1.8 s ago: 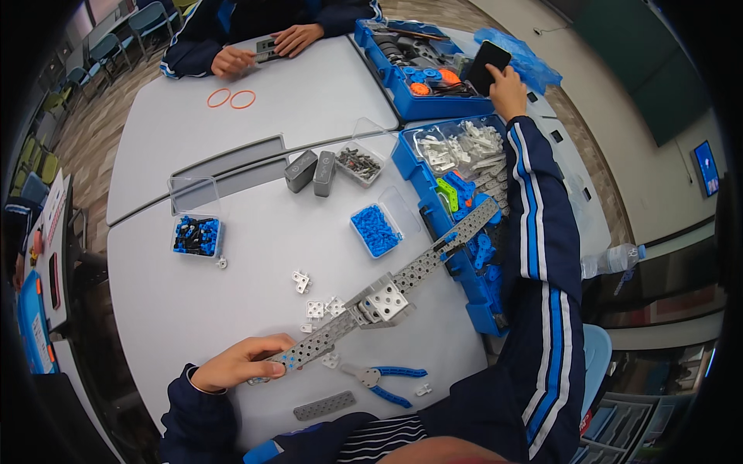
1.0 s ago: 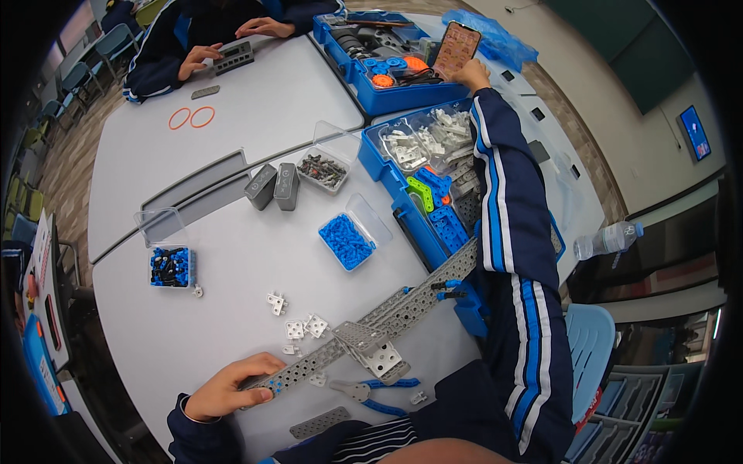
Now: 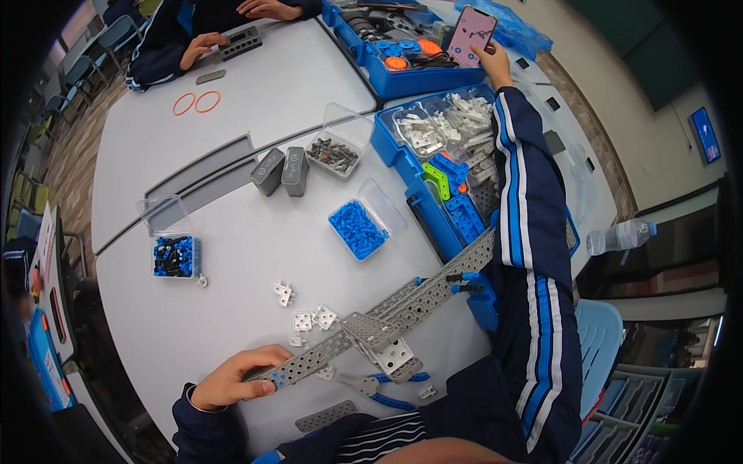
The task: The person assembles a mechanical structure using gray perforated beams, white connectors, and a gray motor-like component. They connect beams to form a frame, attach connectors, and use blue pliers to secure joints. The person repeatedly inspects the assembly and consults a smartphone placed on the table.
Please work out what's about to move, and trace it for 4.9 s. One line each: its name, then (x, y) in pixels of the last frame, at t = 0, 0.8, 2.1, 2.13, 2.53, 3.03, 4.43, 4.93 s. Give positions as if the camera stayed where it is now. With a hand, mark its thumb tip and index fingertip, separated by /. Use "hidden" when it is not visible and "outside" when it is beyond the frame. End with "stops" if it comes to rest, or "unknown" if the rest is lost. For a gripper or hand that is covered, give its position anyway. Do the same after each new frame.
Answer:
right hand: (468, 44)/(479, 40) (478, 44)/(470, 35) stops

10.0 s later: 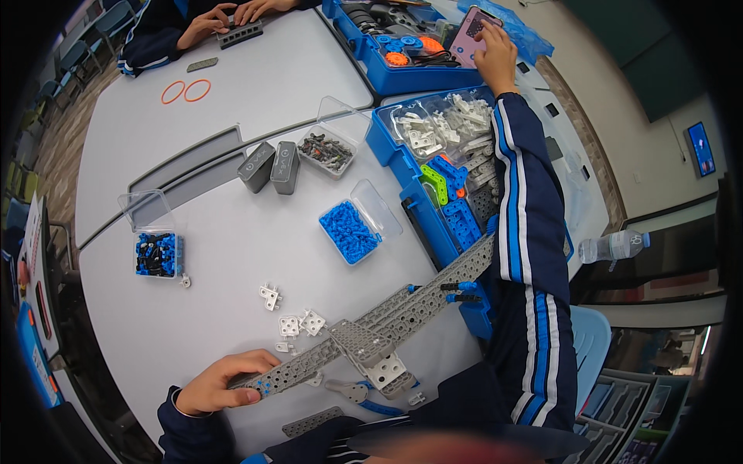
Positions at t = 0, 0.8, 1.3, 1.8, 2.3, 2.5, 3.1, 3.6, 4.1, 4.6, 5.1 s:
long gray beam assembly with white connectors: (375, 333) (373, 336) (373, 338) (375, 337) (371, 309) (367, 319) (391, 365) (461, 417) (475, 378) (467, 377) (472, 356)
short gray perforated beam assembly: (257, 384) (255, 385) (255, 387) (255, 387) (257, 382) (257, 383) (266, 410) (272, 448) (284, 438) (307, 409) (275, 379)
left hand: (262, 401)/(279, 386) (260, 403)/(278, 387) (260, 404)/(278, 389) (259, 404)/(277, 388) (257, 392)/(281, 377) (261, 394)/(281, 380) (264, 432)/(288, 394) outside/(294, 418) outside/(297, 412) (288, 425)/(301, 391) (242, 401)/(275, 355)
right hand: (482, 48)/(479, 37) (491, 51)/(484, 39) (492, 49)/(486, 38) (494, 47)/(488, 37) (511, 56)/(498, 45) (453, 307)/(428, 230) (468, 319)/(471, 291) (553, 352)/(574, 324) (547, 383)/(550, 376) (537, 376)/(537, 367) (528, 373)/(541, 363)

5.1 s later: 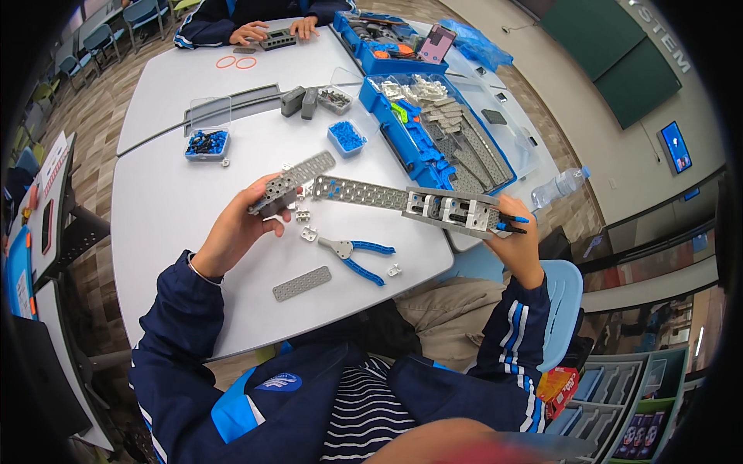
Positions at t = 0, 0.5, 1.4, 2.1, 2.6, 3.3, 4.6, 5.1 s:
long gray beam assembly with white connectors: (427, 204) (465, 179) (495, 216) (478, 217) (470, 218) (484, 184) (499, 151) (501, 151)
short gray perforated beam assembly: (290, 183) (332, 100) (390, 87) (388, 86) (384, 86) (399, 91) (402, 101) (402, 107)
left hand: (266, 187)/(293, 176) (324, 128)/(346, 100) (373, 115)/(393, 83) (387, 106)/(388, 83) (384, 98)/(387, 82) (391, 101)/(403, 81) (396, 117)/(409, 84) (396, 123)/(411, 91)
right hand: (478, 228)/(482, 205) (498, 221)/(509, 201) (503, 247)/(513, 237) (494, 250)/(504, 239) (488, 253)/(497, 241) (524, 235)/(528, 212) (539, 201)/(553, 180) (543, 203)/(556, 179)

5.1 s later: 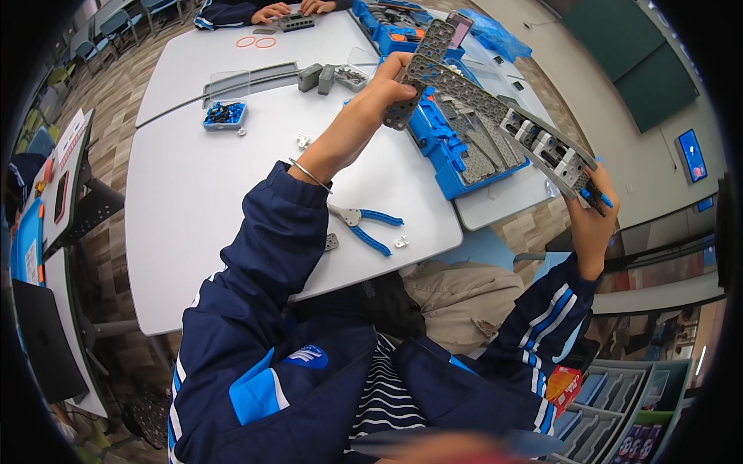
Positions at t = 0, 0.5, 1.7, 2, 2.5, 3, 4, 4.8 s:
left hand: (413, 87)/(429, 60) (425, 87)/(430, 71) (426, 90)/(430, 70) (428, 91)/(430, 68) (428, 88)/(430, 66) (429, 88)/(429, 64) (433, 111)/(431, 75) (443, 110)/(436, 72)
right hand: (562, 183)/(576, 159) (557, 184)/(572, 159) (552, 190)/(565, 166) (553, 192)/(566, 166) (553, 191)/(565, 164) (553, 190)/(565, 165) (562, 196)/(575, 170) (555, 196)/(565, 170)

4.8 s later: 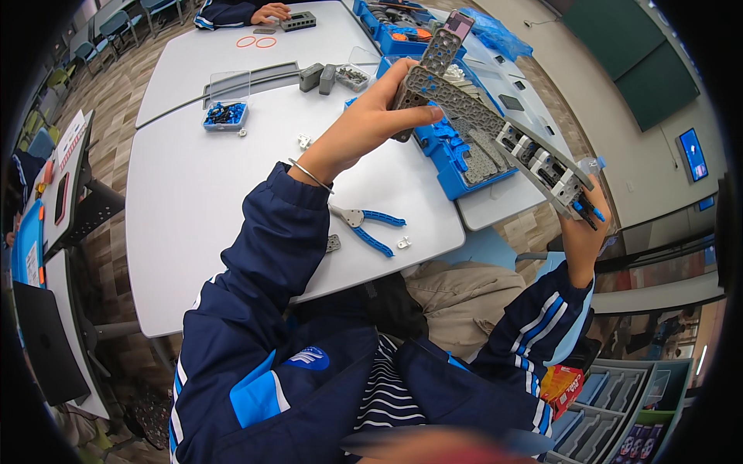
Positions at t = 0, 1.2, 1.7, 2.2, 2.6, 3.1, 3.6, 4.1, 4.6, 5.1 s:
left hand: (445, 113)/(438, 74) (442, 116)/(434, 76) (442, 116)/(433, 69) (438, 109)/(432, 74) (437, 110)/(434, 74) (439, 112)/(433, 73) (438, 110)/(431, 70) (436, 112)/(429, 68) (432, 112)/(423, 68) (431, 108)/(425, 67)

